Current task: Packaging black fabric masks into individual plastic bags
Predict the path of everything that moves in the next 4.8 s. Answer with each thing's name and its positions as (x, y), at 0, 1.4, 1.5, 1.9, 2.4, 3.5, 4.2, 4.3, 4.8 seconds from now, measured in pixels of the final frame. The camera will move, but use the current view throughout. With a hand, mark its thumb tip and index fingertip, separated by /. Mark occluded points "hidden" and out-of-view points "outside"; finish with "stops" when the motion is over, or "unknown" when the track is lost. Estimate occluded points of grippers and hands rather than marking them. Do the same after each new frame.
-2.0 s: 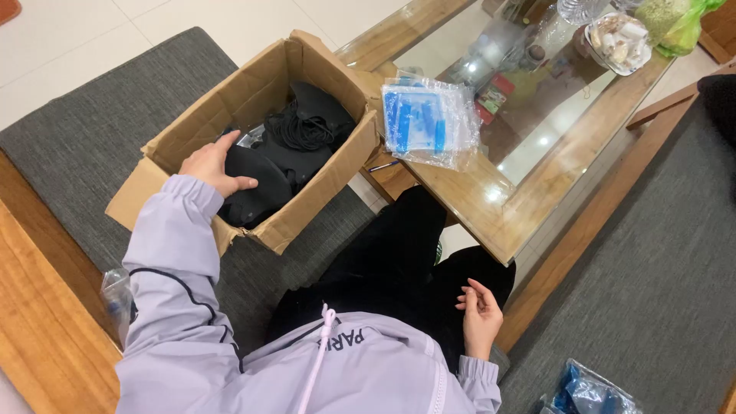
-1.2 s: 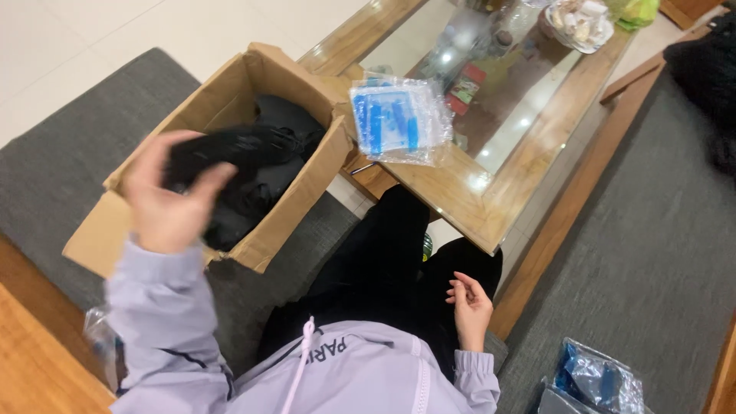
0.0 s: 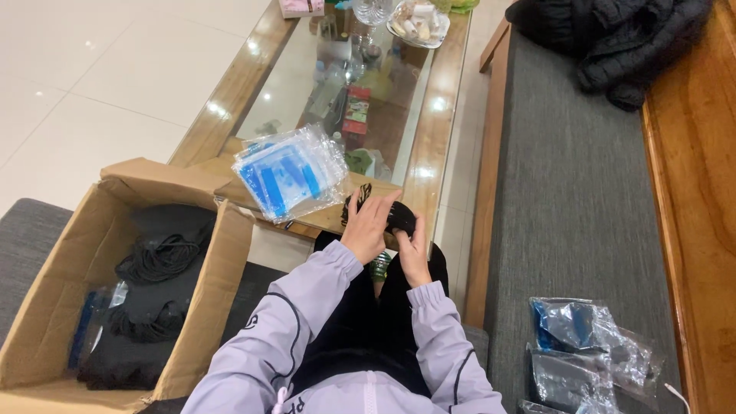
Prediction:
stack of black fabric masks: (382, 215) (353, 243) (354, 244) (348, 241) (348, 242) (345, 240) (355, 236) stops
left hand: (377, 224)/(400, 191) (370, 250)/(355, 238) (370, 250)/(354, 238) (368, 256)/(353, 239) (370, 259)/(360, 239) (357, 260)/(351, 249) (369, 251)/(357, 233) stops
right hand: (397, 228)/(402, 213) (381, 259)/(384, 237) (377, 259)/(376, 250) (375, 255)/(375, 249) (376, 249)/(376, 242) (412, 244)/(425, 231) (390, 247)/(395, 228) (385, 250)/(394, 228) (383, 246)/(391, 222)

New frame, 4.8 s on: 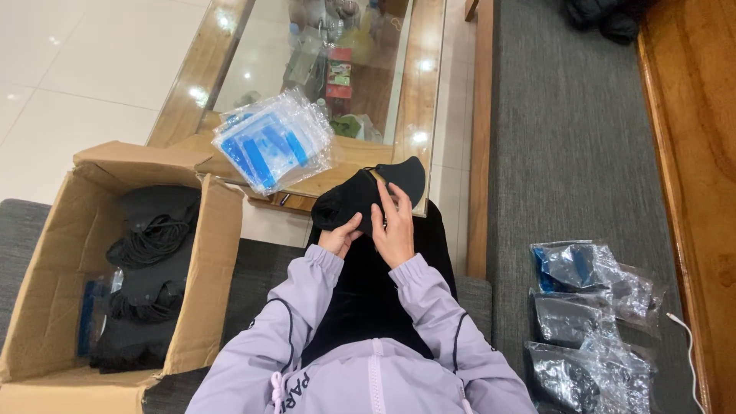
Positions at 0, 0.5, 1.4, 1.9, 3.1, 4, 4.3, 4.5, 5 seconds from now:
black fabric mask: hidden hidden (385, 177) (402, 183) (412, 181) (412, 181) (412, 181) (412, 181) hidden
black fabric mask: hidden hidden hidden hidden hidden hidden (366, 191) (380, 187) (401, 182)
right hand: (375, 205)/(380, 180) (372, 198)/(370, 175) (399, 197)/(401, 194) (416, 194)/(432, 184) (372, 196)/(383, 168) (369, 211)/(372, 202) (375, 208)/(377, 201) (394, 199)/(395, 198) (417, 193)/(426, 184)

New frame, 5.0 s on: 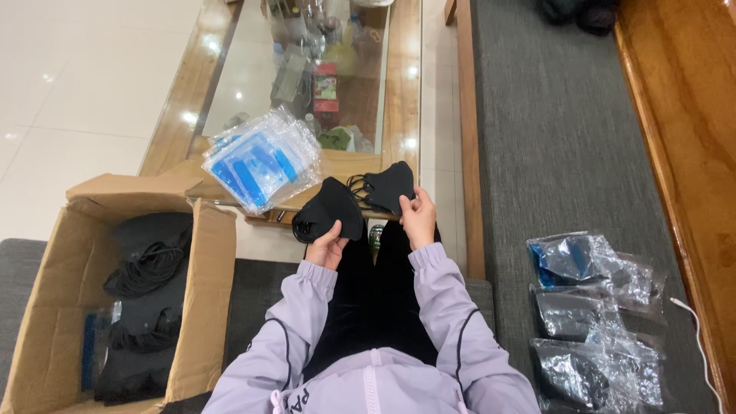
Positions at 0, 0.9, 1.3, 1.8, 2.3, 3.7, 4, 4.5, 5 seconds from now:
stack of black fabric masks: (329, 212) (336, 214) (340, 214) (340, 218) (344, 224) (331, 212) (334, 214) (336, 215) (346, 217)
left hand: (342, 222)/(339, 214) (347, 222)/(338, 211) (354, 227)/(343, 210) (363, 230)/(347, 212) (369, 234)/(349, 216) (339, 218)/(339, 212) (345, 223)/(342, 216) (348, 223)/(344, 214) (362, 226)/(346, 212)
right hand: (403, 198)/(412, 188) (389, 199)/(391, 190) (363, 215)/(371, 192) (367, 214)/(369, 185) (369, 209)/(365, 193) (402, 199)/(402, 197) (405, 201)/(417, 189) (402, 202)/(408, 190) (378, 203)/(381, 189)

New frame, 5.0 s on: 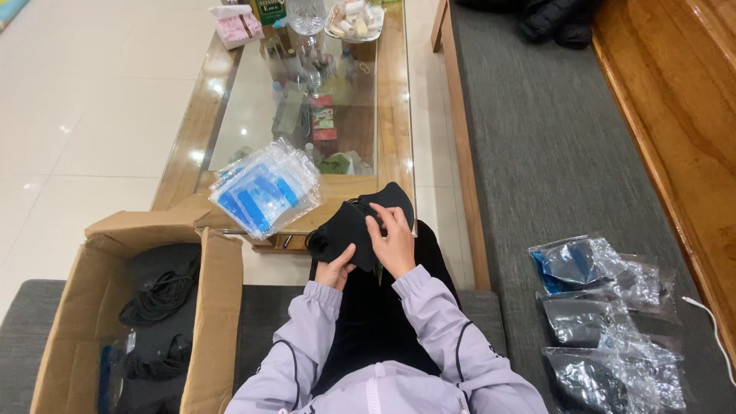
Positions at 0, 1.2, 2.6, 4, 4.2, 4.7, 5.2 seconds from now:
black fabric mask: hidden (350, 222) (391, 209) (391, 209) (391, 209) hidden hidden
black fabric mask: hidden hidden hidden hidden (353, 227) (385, 198) (387, 209)
left hand: (356, 243)/(342, 231) (353, 243)/(336, 232) (348, 245)/(334, 230) (365, 249)/(349, 240) (351, 244)/(336, 232) (335, 241)/(335, 233) (342, 246)/(340, 237)
right hand: (368, 219)/(371, 206) (362, 237)/(362, 230) (382, 218)/(383, 210) (359, 240)/(360, 223) (355, 248)/(356, 241) (395, 215)/(394, 213) (399, 221)/(410, 206)

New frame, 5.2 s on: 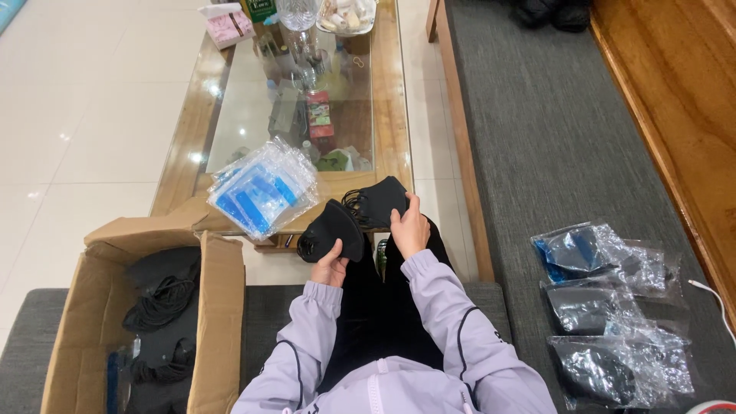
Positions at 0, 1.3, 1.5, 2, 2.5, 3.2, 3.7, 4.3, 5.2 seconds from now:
black fabric mask: hidden hidden hidden hidden hidden hidden (352, 220) (385, 200) (386, 200)
left hand: (340, 239)/(337, 230) (363, 247)/(347, 232) (366, 248)/(349, 233) (369, 249)/(351, 234) (368, 246)/(350, 233) (358, 239)/(341, 232) (354, 238)/(340, 230) (338, 236)/(329, 229) (346, 240)/(334, 228)
right hand: (396, 212)/(407, 196) (357, 225)/(356, 200) (360, 223)/(355, 213) (359, 221)/(352, 215) (361, 220)/(358, 216) (364, 228)/(365, 214) (354, 240)/(356, 233) (390, 213)/(391, 208) (393, 212)/(403, 198)

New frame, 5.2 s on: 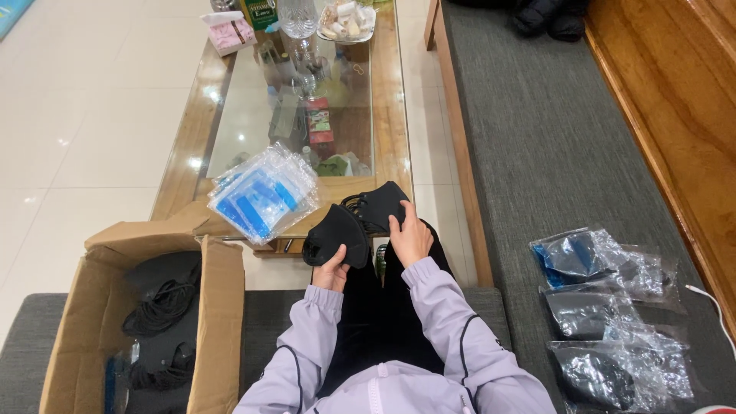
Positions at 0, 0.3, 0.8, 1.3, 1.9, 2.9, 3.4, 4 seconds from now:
stack of black fabric masks: (336, 237) (337, 237) (340, 239) (341, 244) (332, 239) (338, 240) (343, 241) (348, 249)
black fabric mask: hidden hidden hidden hidden (350, 225) (385, 205) (396, 206) (396, 206)
left hand: (344, 245)/(332, 233) (349, 244)/(336, 231) (355, 250)/(340, 234) (368, 251)/(352, 240) (349, 244)/(335, 232) (346, 250)/(340, 241) (353, 248)/(341, 234) (383, 254)/(361, 254)
right hand: (392, 217)/(401, 204) (356, 230)/(365, 211) (356, 238)/(363, 207) (359, 229)/(361, 222) (359, 238)/(357, 232) (398, 220)/(405, 202) (358, 237)/(366, 209) (368, 232)/(365, 228)

